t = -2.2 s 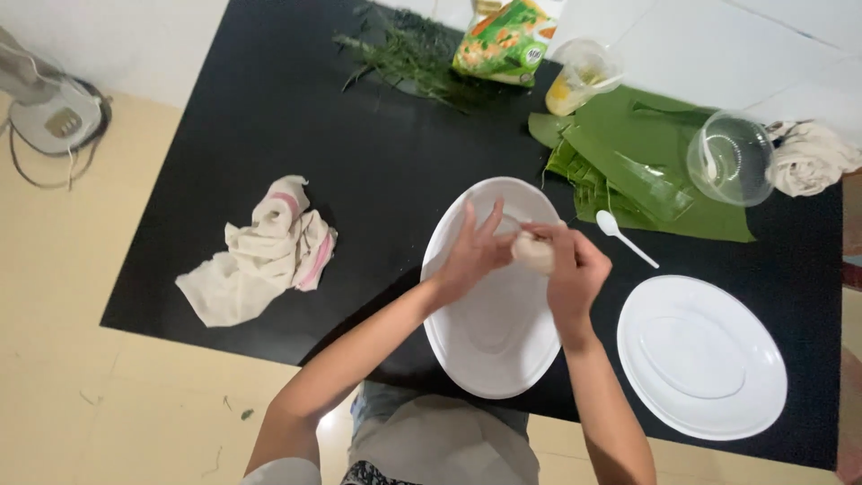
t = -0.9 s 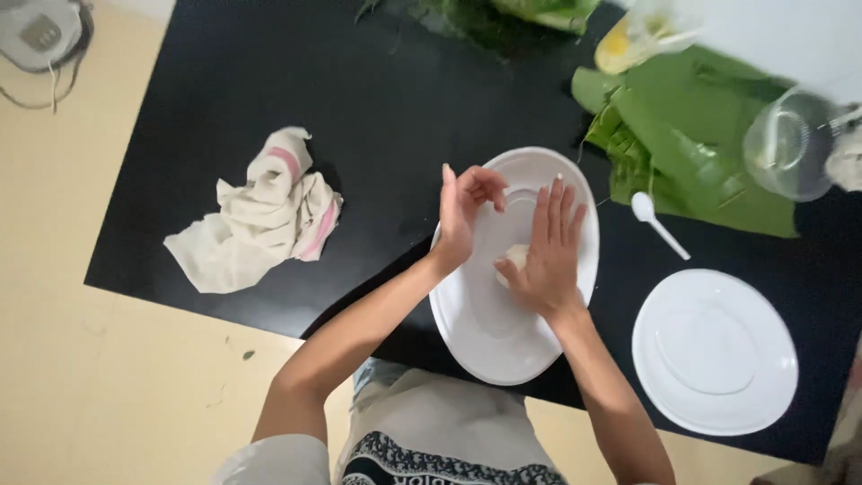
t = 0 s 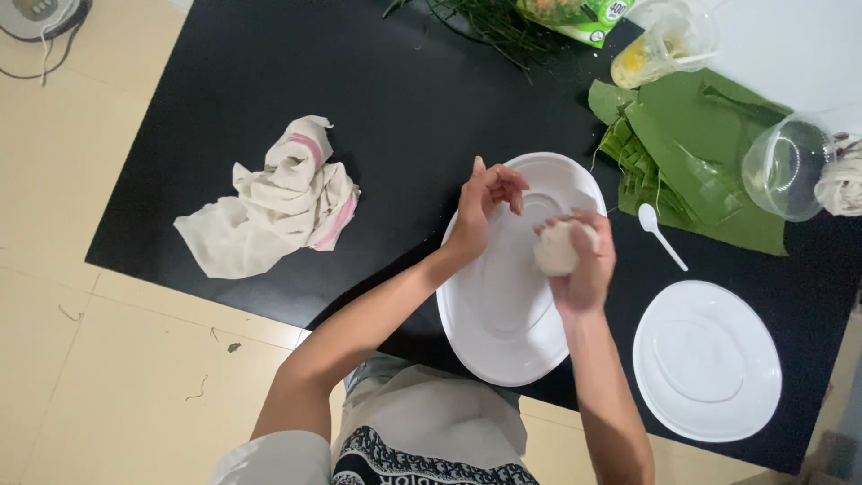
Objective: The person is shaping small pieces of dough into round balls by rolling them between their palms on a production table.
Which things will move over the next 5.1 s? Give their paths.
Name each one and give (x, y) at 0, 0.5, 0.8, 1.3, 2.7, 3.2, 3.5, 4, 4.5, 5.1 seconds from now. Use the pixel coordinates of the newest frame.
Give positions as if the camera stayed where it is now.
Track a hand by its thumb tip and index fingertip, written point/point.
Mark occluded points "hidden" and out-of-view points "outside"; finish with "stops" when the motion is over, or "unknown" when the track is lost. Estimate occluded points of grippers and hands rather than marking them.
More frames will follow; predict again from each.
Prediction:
white dough ball: (560, 249) (539, 234) (539, 228) (528, 264) (527, 208) (530, 211) (530, 212) (535, 210) (539, 214) (537, 203)
left hand: (472, 162)/(528, 189) (476, 161)/(530, 186) (483, 159)/(533, 188) (513, 172)/(534, 194) (540, 165)/(556, 192) (540, 172)/(558, 196) (537, 172)/(557, 197) (522, 155)/(569, 187) (529, 165)/(570, 188) (513, 151)/(564, 174)
right hand: (575, 226)/(577, 216) (532, 238)/(526, 215) (517, 239)/(524, 214) (519, 266)/(515, 249) (557, 270)/(546, 230) (537, 339)/(526, 294) (504, 349)/(510, 312) (515, 320)/(517, 321) (523, 316)/(525, 309) (549, 298)/(555, 299)

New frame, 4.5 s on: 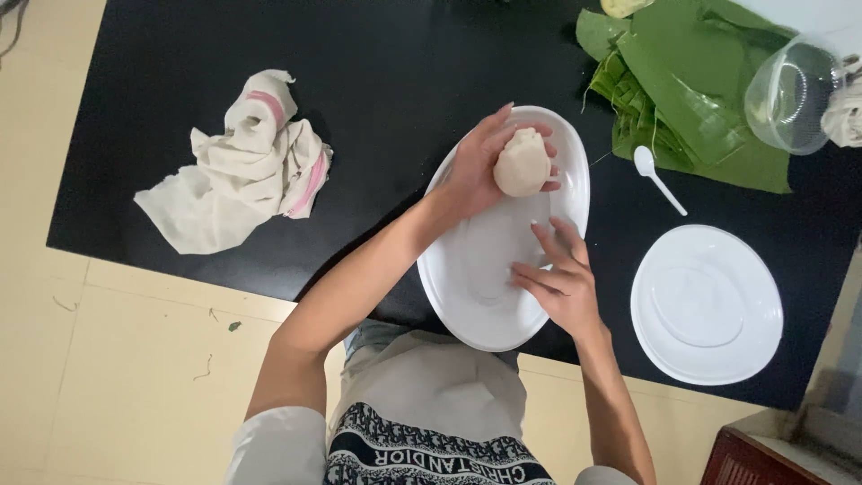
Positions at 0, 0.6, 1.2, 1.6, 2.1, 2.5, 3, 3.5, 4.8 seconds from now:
white dough ball: (523, 163) (519, 151) (532, 168) (517, 149) (504, 145) (480, 131) (469, 111) (464, 108) (517, 145)
white oval plate: (504, 229) (504, 229) (504, 229) (504, 229) (501, 214) (501, 170) (493, 207) (503, 179) (522, 217)
left hand: (508, 108)/(554, 131) (490, 94)/(547, 116) (560, 143)/(563, 139) (555, 160)/(546, 125) (498, 83)/(535, 126) (434, 69)/(499, 104) (421, 41)/(490, 84) (392, 52)/(473, 76) (552, 102)/(552, 126)
right hand: (512, 274)/(513, 266) (537, 253)/(544, 254) (533, 229)/(529, 180) (519, 270)/(535, 243) (494, 249)/(569, 149) (482, 180)/(574, 89) (466, 205)/(533, 90) (481, 139)/(548, 70) (616, 220)/(641, 146)

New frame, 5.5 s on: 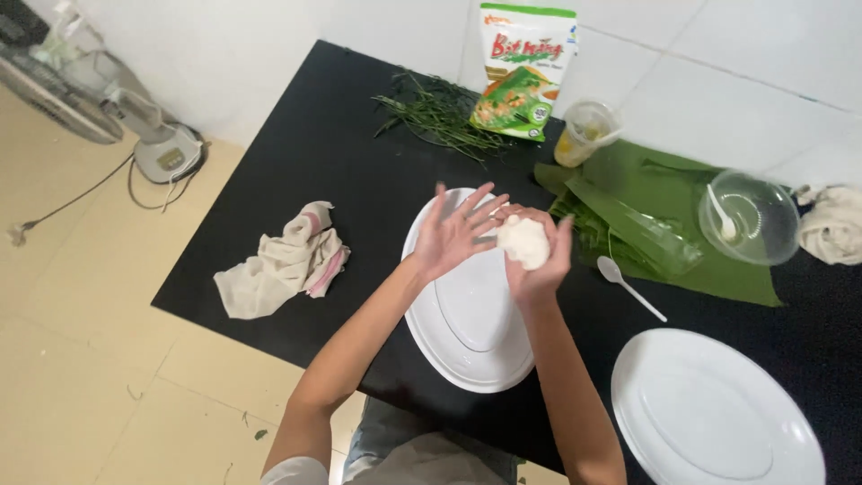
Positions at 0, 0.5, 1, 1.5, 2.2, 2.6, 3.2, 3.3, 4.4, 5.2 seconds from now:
white dough ball: (524, 241) (473, 258) (469, 257) (458, 249) (498, 257) (497, 265) (484, 253) (484, 254) (482, 262) (467, 267)
left hand: (436, 183)/(492, 183) (446, 199)/(500, 212) (450, 202)/(493, 218) (437, 192)/(490, 200) (412, 219)/(475, 196) (417, 205)/(483, 196) (485, 218)/(508, 215) (492, 224)/(504, 222) (435, 204)/(499, 204) (442, 209)/(493, 210)
right hand: (574, 221)/(517, 223) (567, 229)/(496, 225) (499, 245)/(479, 205) (539, 255)/(501, 199) (506, 229)/(490, 243) (509, 228)/(498, 259) (521, 219)/(543, 187) (538, 222)/(559, 183) (452, 249)/(470, 237) (499, 254)/(467, 213)

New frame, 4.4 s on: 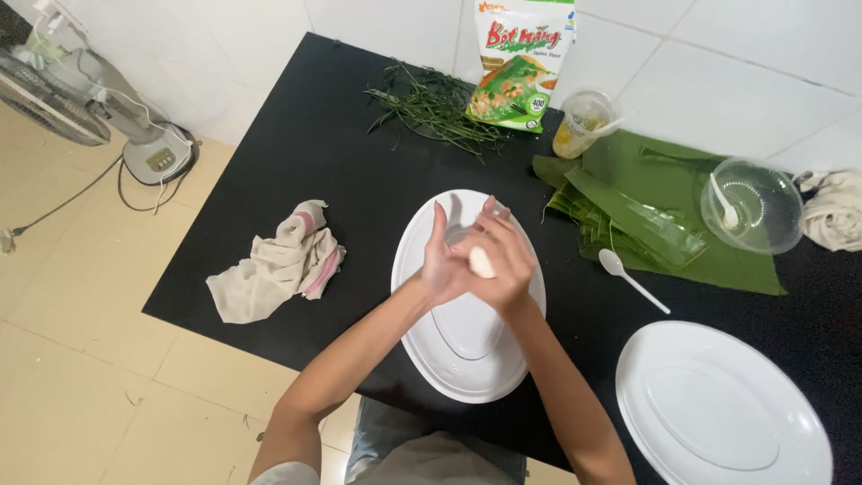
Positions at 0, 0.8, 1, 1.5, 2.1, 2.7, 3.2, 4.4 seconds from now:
white dough ball: (482, 261) (467, 267) (469, 257) (457, 250) (457, 240) (452, 236) (455, 237) (483, 235)
left hand: (432, 202)/(498, 201) (440, 207)/(491, 207) (454, 205)/(503, 207) (456, 204)/(468, 232) (477, 232)/(475, 223) (477, 229)/(466, 223) (479, 231)/(470, 225) (473, 211)/(491, 205)
right hand: (451, 249)/(469, 236) (500, 254)/(466, 211) (508, 217)/(523, 187) (485, 243)/(486, 241) (493, 253)/(492, 252) (472, 262)/(481, 259) (483, 254)/(490, 260) (521, 264)/(521, 264)

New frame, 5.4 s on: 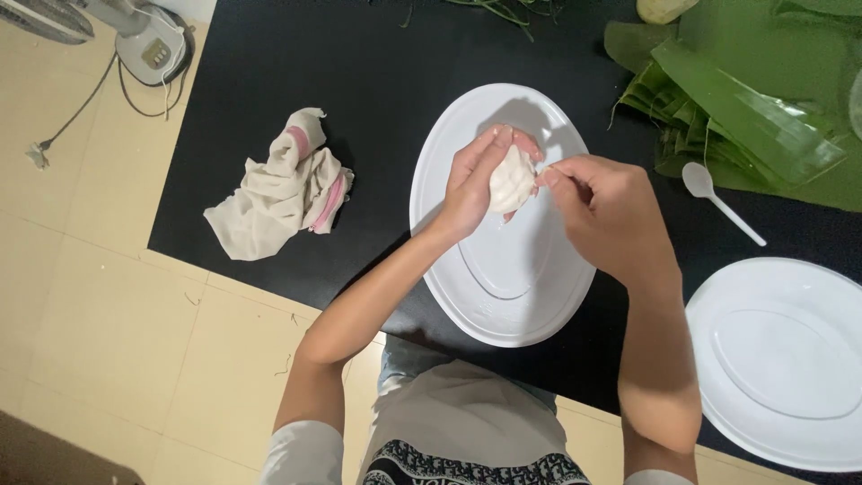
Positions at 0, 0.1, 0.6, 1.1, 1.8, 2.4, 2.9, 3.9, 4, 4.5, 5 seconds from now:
white dough ball: (510, 179) (508, 181) (513, 181) (566, 206) (516, 201) (514, 177) (538, 201) (529, 254) (535, 251) (512, 266) (500, 257)
left hand: (502, 127)/(543, 141) (497, 127)/(538, 147) (467, 145)/(524, 110) (449, 167)/(519, 98) (513, 133)/(547, 100) (471, 127)/(529, 129) (477, 137)/(496, 115) (445, 191)/(535, 171) (430, 205)/(517, 168) (469, 196)/(532, 210) (469, 189)/(512, 235)
right hand: (554, 171)/(548, 193) (571, 157)/(554, 171) (529, 174)/(524, 102) (563, 169)/(545, 164) (532, 209)/(566, 135) (602, 154)/(561, 122) (540, 221)/(567, 193) (621, 271)/(565, 220) (629, 236)/(556, 230) (641, 257)/(610, 173) (561, 267)/(570, 266)

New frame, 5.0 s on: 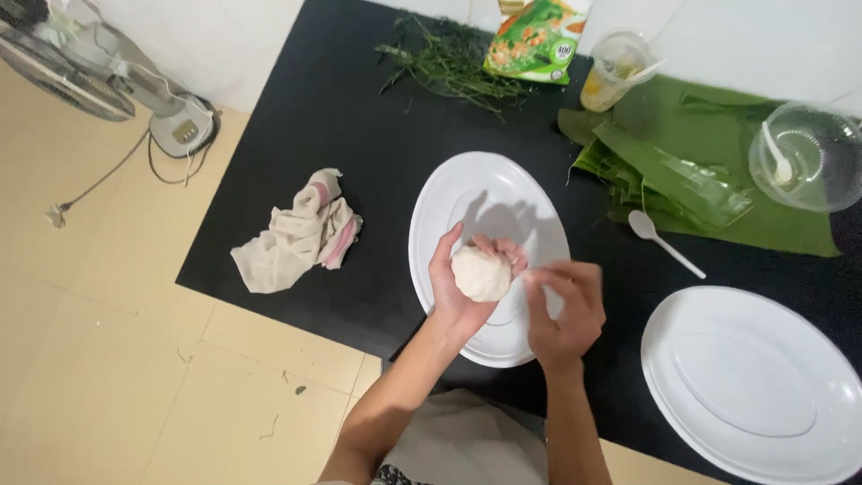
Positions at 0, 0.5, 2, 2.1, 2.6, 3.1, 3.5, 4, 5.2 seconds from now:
white dough ball: (481, 272) (477, 273) (479, 242) (478, 240) (475, 263) (446, 270) (431, 251) stops
left hand: (456, 220)/(489, 253) (457, 222)/(498, 252) (472, 209)/(488, 213) (472, 207)/(489, 209) (449, 220)/(477, 228) (424, 226)/(448, 237) (412, 213)/(430, 217) (420, 214)/(438, 217) (417, 214)/(434, 225)
right hand: (527, 274)/(533, 274) (498, 289)/(501, 290) outside outside (529, 282)/(538, 278) (497, 288)/(498, 283) (549, 269)/(541, 336) (523, 318)/(534, 338) (486, 298)/(511, 296)

